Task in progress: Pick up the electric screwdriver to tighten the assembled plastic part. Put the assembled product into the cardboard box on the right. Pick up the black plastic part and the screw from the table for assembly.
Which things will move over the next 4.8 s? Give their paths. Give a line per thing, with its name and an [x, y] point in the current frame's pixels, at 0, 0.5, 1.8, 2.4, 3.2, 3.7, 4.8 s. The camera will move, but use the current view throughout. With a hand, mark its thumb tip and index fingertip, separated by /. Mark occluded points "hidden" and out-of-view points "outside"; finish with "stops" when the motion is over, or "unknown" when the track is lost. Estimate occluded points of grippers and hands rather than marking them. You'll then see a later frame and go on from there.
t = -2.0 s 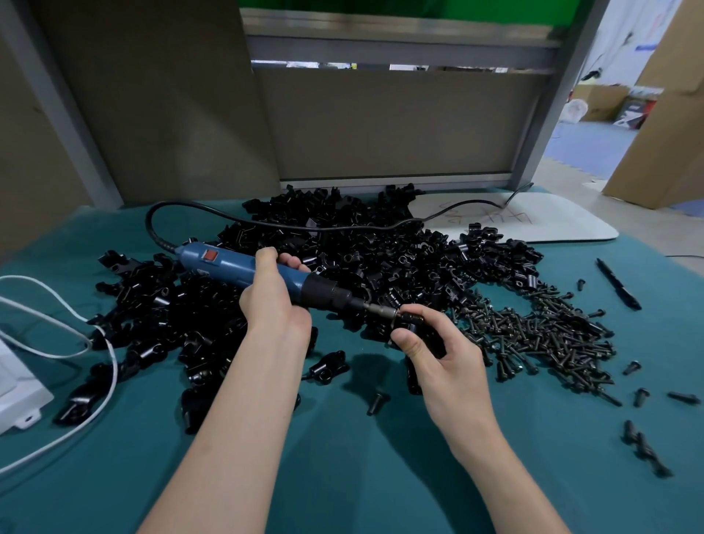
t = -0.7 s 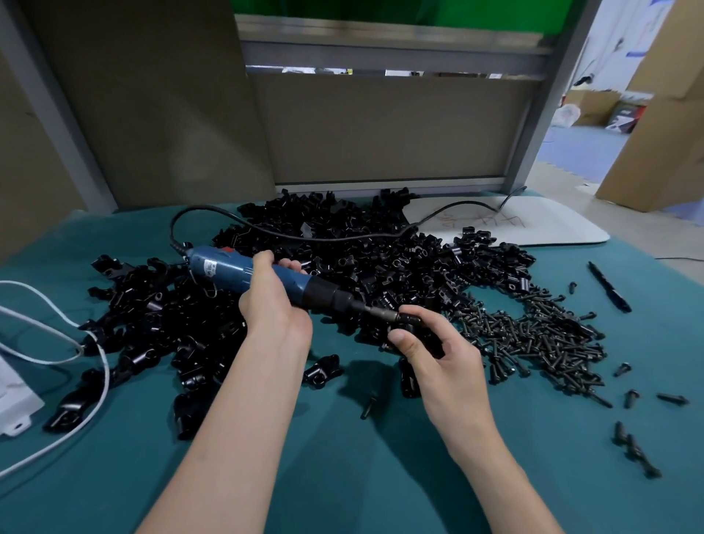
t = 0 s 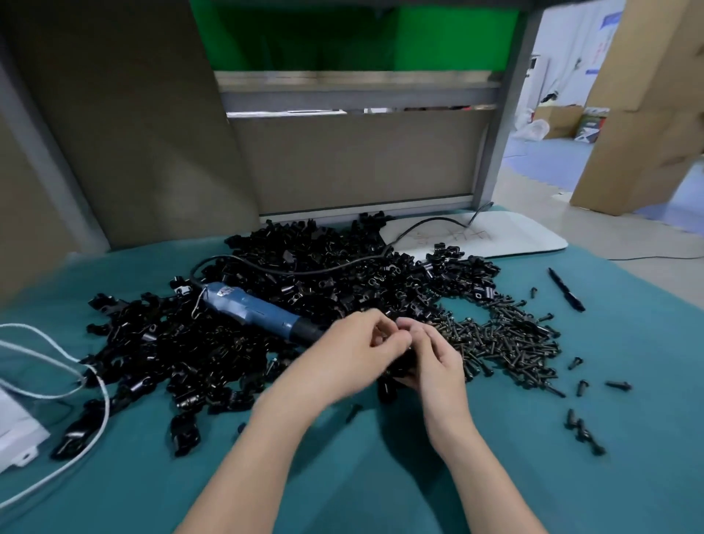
assembled black plastic clamp: [403, 357] [526, 427] hidden hidden hidden hidden hidden
black plastic clamp piece: hidden hidden hidden [198, 360] [143, 362] [134, 361] [135, 360]
left hand: [406, 330]/[398, 332] [538, 418]/[514, 413] [258, 385]/[231, 355] [217, 347]/[217, 345] [152, 344]/[170, 356] [135, 347]/[156, 349] [141, 351]/[153, 346]
right hand: [414, 326]/[393, 319] [540, 393]/[525, 380] [379, 340]/[396, 314] [399, 329]/[406, 313] [353, 335]/[346, 314] [236, 409]/[242, 362] [218, 377]/[237, 330]

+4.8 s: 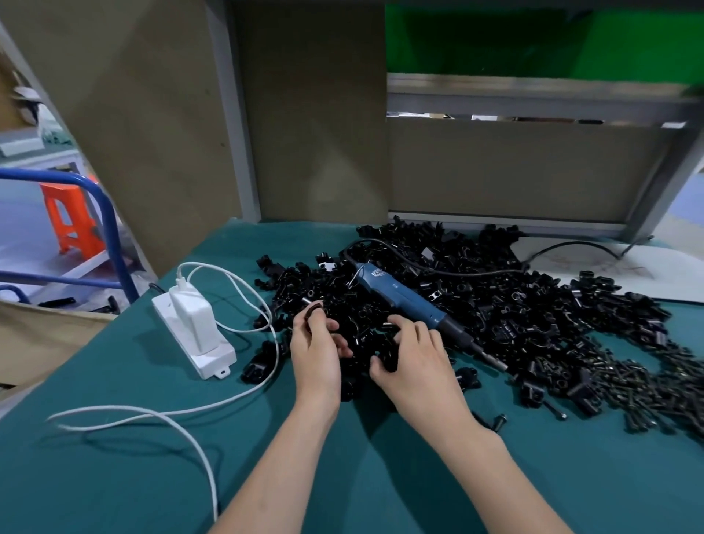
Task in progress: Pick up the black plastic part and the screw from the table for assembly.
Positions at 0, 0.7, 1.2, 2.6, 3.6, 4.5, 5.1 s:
black plastic clamp piece: [385, 350] [478, 258] [497, 264] [487, 269] [477, 283] [507, 383] [503, 382]
black plastic clamp piece: [311, 317] [343, 277] hidden hidden hidden hidden hidden
black plastic clamp half: hidden hidden hidden [326, 241] [384, 244] [477, 378] [488, 383]
left hand: [316, 310]/[326, 309] [351, 267]/[362, 268] [396, 210]/[393, 218] [335, 249]/[326, 255] [377, 208]/[393, 220] [487, 389]/[485, 361] [507, 400]/[496, 379]
right hand: [373, 351]/[391, 313] [483, 251]/[484, 254] [508, 262]/[497, 254] [499, 264]/[495, 257] [494, 270]/[474, 266] [505, 386]/[496, 352] [506, 394]/[495, 351]

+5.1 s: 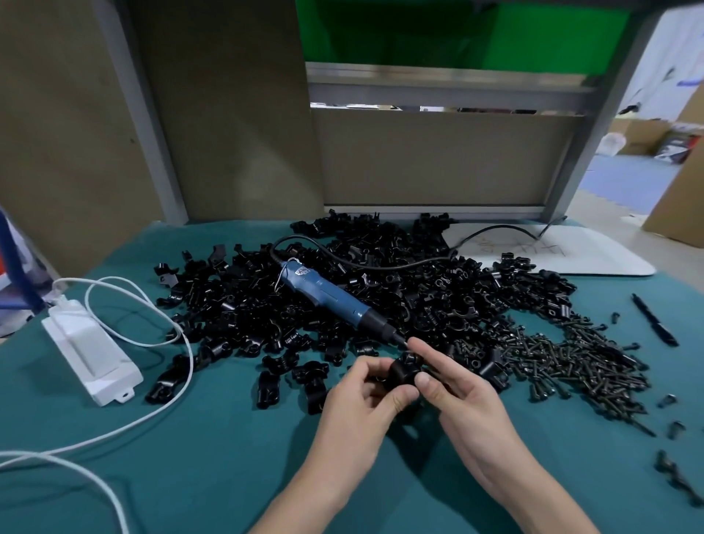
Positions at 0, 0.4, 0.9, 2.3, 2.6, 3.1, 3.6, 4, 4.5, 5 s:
black plastic clamp piece: [411, 371] [418, 376] [562, 354] [466, 396] [459, 403] stops
left hand: [416, 388]/[404, 370] [422, 392]/[415, 368] [430, 398]/[421, 368] [429, 375]/[443, 370] [432, 378]/[451, 379] [435, 379]/[434, 397] [432, 377]/[431, 394] [436, 382]/[432, 379] [435, 388]/[433, 382] [435, 388]/[437, 384]
right hand: [413, 384]/[406, 341] [422, 382]/[411, 344] [576, 347]/[552, 327] [470, 390]/[454, 360] [455, 390]/[443, 363] [453, 400]/[439, 368] [448, 400]/[439, 371] [453, 400]/[440, 367] [451, 404]/[438, 372] [451, 406]/[438, 372]

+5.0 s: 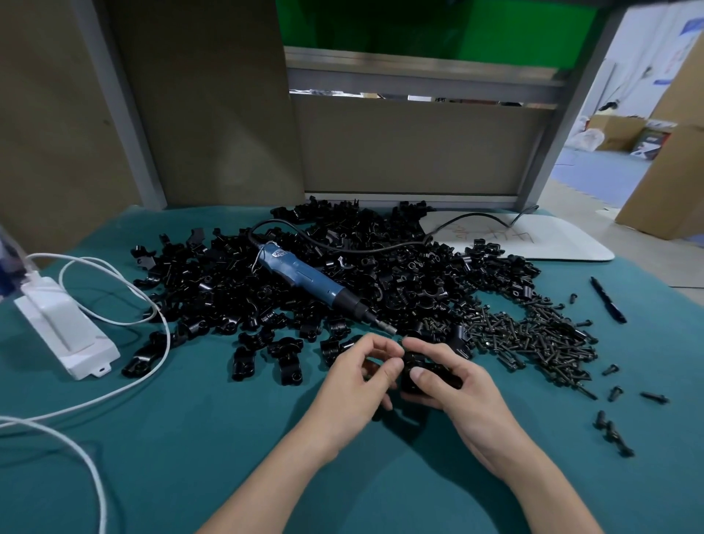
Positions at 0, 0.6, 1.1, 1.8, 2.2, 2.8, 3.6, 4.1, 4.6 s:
black plastic clamp piece: [421, 372] [423, 372] [436, 354] [575, 359] [548, 351] [436, 358] [435, 367] stops
dark metal screw: hidden hidden hidden hidden [463, 336] [411, 366] [409, 378] hidden hidden
left hand: [399, 357]/[401, 353] [398, 350]/[396, 356] [399, 353]/[399, 346] [490, 353]/[487, 331] [480, 329]/[480, 335] [411, 369]/[416, 362] [427, 380]/[419, 386] stops
right hand: [413, 372]/[402, 343] [411, 369]/[402, 341] [437, 353]/[429, 325] [583, 347]/[586, 334] [558, 337]/[548, 320] [443, 353]/[427, 334] [433, 358]/[420, 337] stops

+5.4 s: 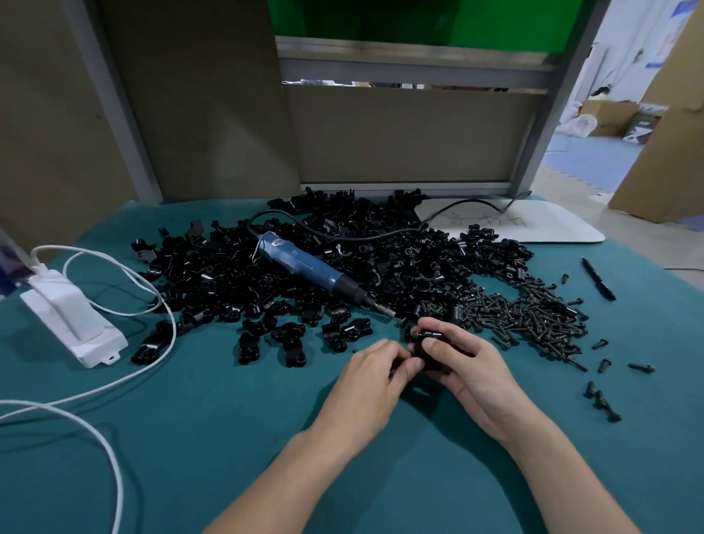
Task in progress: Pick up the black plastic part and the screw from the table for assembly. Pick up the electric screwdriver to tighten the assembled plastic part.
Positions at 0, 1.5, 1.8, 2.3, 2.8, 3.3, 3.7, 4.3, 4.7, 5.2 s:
blue electric screwdriver: [321, 273] [321, 273] [321, 273] [321, 273] [321, 273] [321, 273] [318, 272] [361, 244] [373, 243] [364, 254]
black plastic clamp piece: [431, 347] [433, 350] [432, 352] [433, 351] [431, 353] [444, 338] [459, 327] stops
left hand: [421, 357]/[414, 366] [422, 349]/[414, 359] [420, 353]/[412, 360] [422, 355]/[415, 357] [417, 361]/[411, 366] [372, 298]/[360, 291] [338, 255]/[302, 261] [362, 217]/[358, 216] [385, 211]/[383, 213] [373, 226]/[367, 223]
right hand: [427, 342]/[417, 319] [429, 338]/[419, 327] [428, 339]/[418, 328] [429, 339]/[419, 327] [422, 342]/[413, 324] [443, 326]/[434, 311] [461, 315]/[452, 302] [457, 313]/[454, 301] [461, 312]/[461, 298] [454, 314]/[458, 297]

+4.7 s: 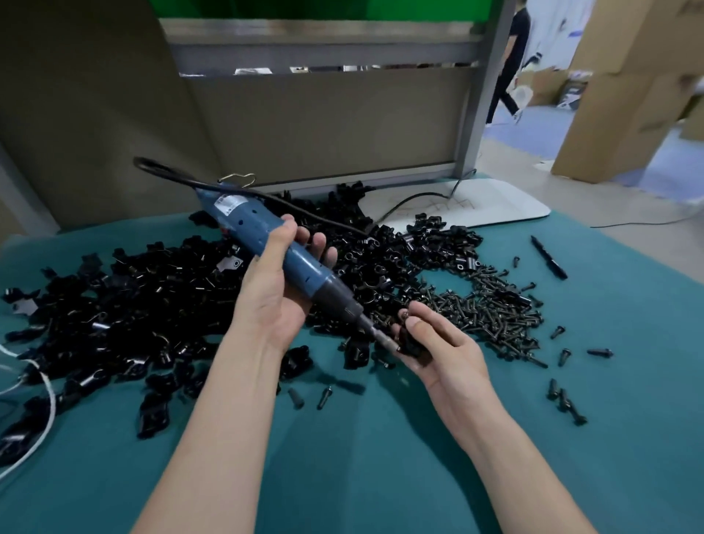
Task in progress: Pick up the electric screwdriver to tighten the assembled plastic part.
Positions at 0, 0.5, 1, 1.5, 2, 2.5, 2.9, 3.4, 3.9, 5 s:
blue electric screwdriver: [293, 262] [286, 275] [296, 289] [301, 292] [305, 290] [303, 290] [305, 289] [303, 300] [286, 299] [269, 295]
black plastic clamp piece: [414, 336] [411, 339] [420, 332] [425, 330] [429, 330] [425, 332] [426, 333] [427, 326] [412, 327] [404, 333]
left hand: [301, 222]/[299, 224] [293, 239]/[286, 236] [299, 254]/[294, 266] [304, 262]/[299, 273] [311, 259]/[304, 269] [313, 262]/[306, 271] [314, 260]/[307, 270] [308, 273]/[303, 282] [286, 270]/[283, 279] [266, 264]/[265, 273]
right hand: [407, 325]/[407, 307] [400, 328]/[401, 308] [406, 323]/[410, 303] [417, 319]/[417, 303] [422, 318]/[421, 303] [417, 320]/[416, 307] [421, 322]/[419, 307] [409, 318]/[417, 290] [392, 323]/[395, 298] [380, 332]/[383, 309]

